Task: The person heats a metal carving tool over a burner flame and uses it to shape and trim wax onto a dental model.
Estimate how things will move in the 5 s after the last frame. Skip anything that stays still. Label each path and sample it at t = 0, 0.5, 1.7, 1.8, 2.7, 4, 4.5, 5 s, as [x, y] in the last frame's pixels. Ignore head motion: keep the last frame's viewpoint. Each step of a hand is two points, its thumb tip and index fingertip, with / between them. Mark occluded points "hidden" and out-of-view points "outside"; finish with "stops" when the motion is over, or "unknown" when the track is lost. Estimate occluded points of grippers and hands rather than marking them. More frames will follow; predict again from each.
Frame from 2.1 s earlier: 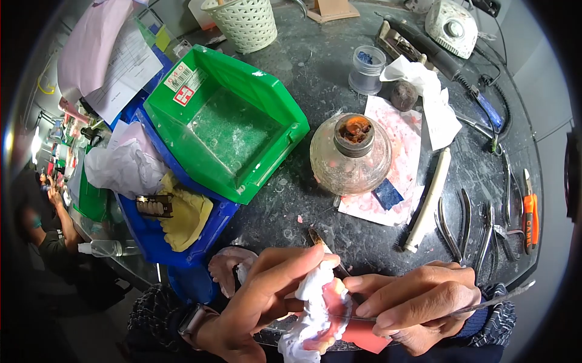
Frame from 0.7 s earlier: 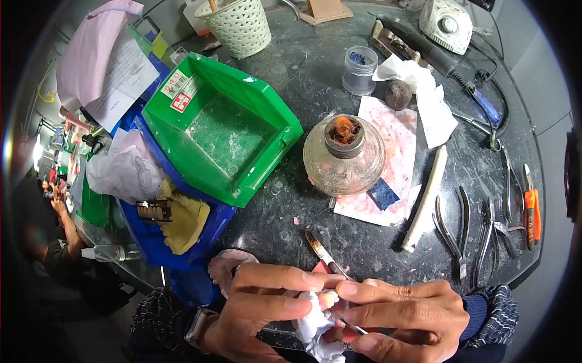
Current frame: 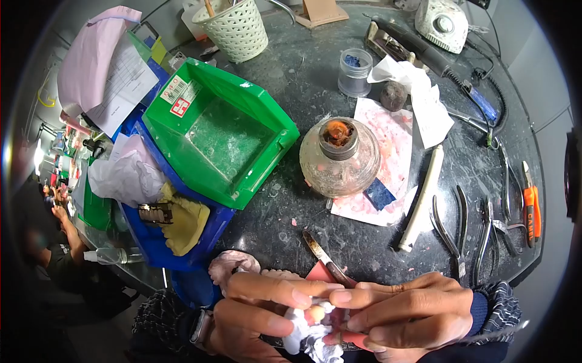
white dental model with pink wax: [316, 330] [288, 323] [283, 321] [286, 321] [284, 318] [290, 318] stops
metal carving tool: [432, 343] [375, 341] [399, 328] [406, 326] [398, 331] [401, 325] [393, 326] [397, 330]
left hand: [277, 307]/[266, 302] [299, 319]/[184, 303] [268, 328]/[195, 256] [268, 328]/[200, 256] [287, 333]/[217, 267] [315, 337]/[236, 274] [309, 332]/[238, 268] [306, 331]/[239, 266]
right hand: [356, 340]/[376, 336] [358, 341]/[350, 325] [354, 332]/[359, 327] [364, 331]/[373, 324] [358, 332]/[355, 326] [346, 332]/[362, 322] [347, 328]/[358, 320] [351, 328]/[360, 323]

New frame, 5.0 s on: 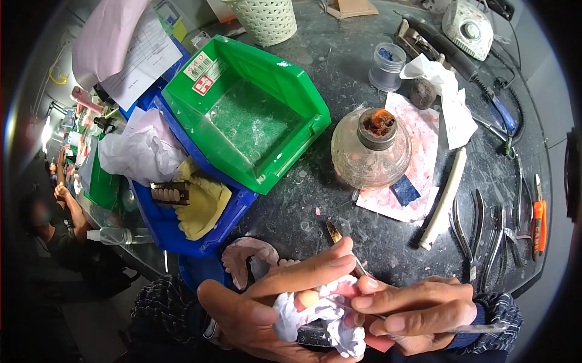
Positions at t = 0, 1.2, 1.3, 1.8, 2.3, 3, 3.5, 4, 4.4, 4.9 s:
left hand: [337, 326]/[269, 255] [327, 321]/[272, 250] [330, 322]/[274, 250] [323, 317]/[270, 248] [316, 315]/[268, 245] [313, 313]/[268, 245] [319, 311]/[274, 245] [317, 310]/[275, 247] [314, 308]/[276, 245] [313, 308]/[273, 246]
right hand: [379, 323]/[392, 318] [383, 333]/[382, 318] [385, 335]/[382, 318] [379, 324]/[388, 325] [383, 323]/[388, 317] [377, 322]/[387, 312] [365, 336]/[388, 312] [364, 335]/[387, 311] [366, 329]/[383, 308] [369, 336]/[381, 319]

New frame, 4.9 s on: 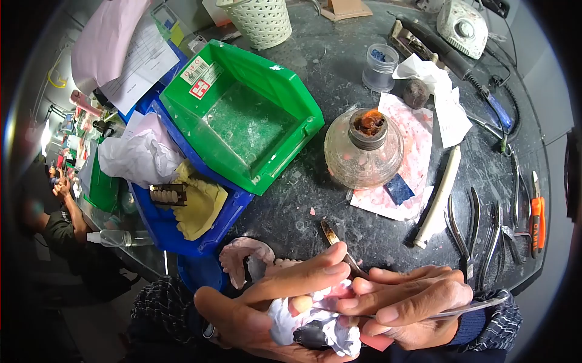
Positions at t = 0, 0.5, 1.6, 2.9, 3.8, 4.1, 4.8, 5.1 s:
white dental model with pink wax: [316, 316] [315, 313] [288, 303] [270, 291] [285, 297] [273, 294] [280, 301] [289, 299]
metal carving tool: [423, 317] [423, 320] [475, 263] [354, 324] [368, 334] [388, 321] [387, 327] [390, 315]
left hand: [305, 304]/[266, 243] [299, 300]/[253, 249] outside/[303, 236] [238, 318]/[323, 239] [310, 305]/[326, 236] [270, 331]/[327, 241] [248, 360]/[331, 260] [279, 341]/[326, 252]
right hand: [362, 333]/[374, 316] [358, 319]/[382, 314] [480, 261]/[475, 243] [338, 335]/[342, 326] [338, 328]/[345, 319] [381, 337]/[391, 312] [350, 341]/[359, 325] [349, 328]/[353, 311]

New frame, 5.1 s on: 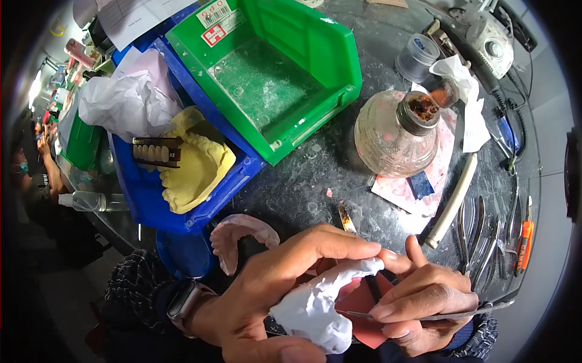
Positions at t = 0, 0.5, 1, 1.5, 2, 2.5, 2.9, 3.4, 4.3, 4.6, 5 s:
white dental model with pink wax: [318, 303] [329, 298] [326, 297] [304, 311] [310, 325] [303, 327] [303, 331] [307, 328] [305, 328] [303, 321] [286, 313]
metal carving tool: [427, 318] [431, 309] [441, 309] [479, 301] [454, 321] [455, 310] outside [410, 362] hidden hidden hidden
left hand: [318, 361]/[353, 244] [318, 360]/[360, 240] [223, 336]/[337, 240] [306, 356]/[344, 281] outside/[361, 296] outside/[355, 288] outside/[338, 312] [318, 360]/[339, 306] outside/[348, 292] [300, 362]/[345, 299] [250, 356]/[345, 284]
right hand: [384, 333]/[384, 313] [380, 324]/[379, 303] [381, 309]/[389, 291] [479, 310]/[461, 290] [428, 341]/[436, 292] [452, 313]/[462, 278] outside/[380, 356] outside/[373, 344] outside/[390, 354] outside/[391, 357] outside

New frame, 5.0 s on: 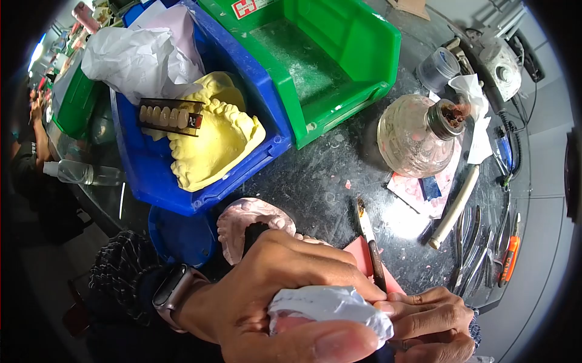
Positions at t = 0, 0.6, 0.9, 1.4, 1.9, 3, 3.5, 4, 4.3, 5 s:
white dental model with pink wax: [329, 309] [329, 321] [329, 328] [329, 325] [327, 326] [359, 306] [376, 306] [389, 300] [413, 311] [447, 320]
metal carving tool: hidden [441, 332] [441, 339] [442, 333] [443, 336] [471, 317] [446, 333] [437, 337] [498, 288] [449, 341]
left hand: [328, 362]/[372, 276] [340, 359]/[372, 294] [349, 361]/[373, 296] [348, 357]/[376, 293] outside/[376, 292] outside/[400, 242] outside/[391, 222] outside/[390, 220] outside/[404, 229] [449, 304]/[473, 314]
right hand: outside/[405, 358] [409, 352]/[418, 335] [414, 361]/[412, 337] [382, 355]/[399, 334] [414, 355]/[409, 336] [442, 331]/[474, 303] [403, 343]/[417, 327] [398, 328]/[406, 321] [487, 293]/[488, 278] [410, 339]/[421, 328]

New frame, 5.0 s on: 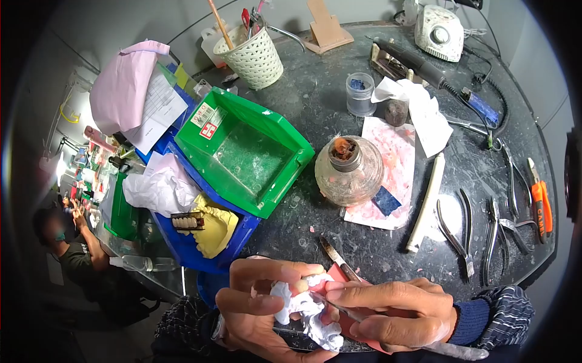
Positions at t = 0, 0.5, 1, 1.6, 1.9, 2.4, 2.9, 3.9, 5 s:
white dental model with pink wax: [310, 308] [313, 312] [291, 307] [277, 310] [291, 317] [318, 306] [321, 297] [337, 304] [332, 309]
metal carving tool: [407, 340] [415, 339] [430, 318] [484, 241] [374, 279] [402, 255] [396, 273] [419, 275] [408, 287]
left hand: [343, 301]/[320, 305] [376, 340]/[275, 315] [279, 277]/[229, 275] [318, 348]/[229, 298] [341, 330]/[249, 312] [314, 322]/[283, 256] [313, 316]/[290, 236] [325, 319]/[316, 269] [317, 319]/[314, 290]
right hand: [354, 336]/[359, 325] [367, 338]/[367, 329] [392, 321]/[418, 310] [456, 270]/[441, 253] [335, 335]/[332, 289] [353, 304]/[352, 283] [339, 325]/[350, 281] [357, 325]/[357, 274] [354, 327]/[348, 279]

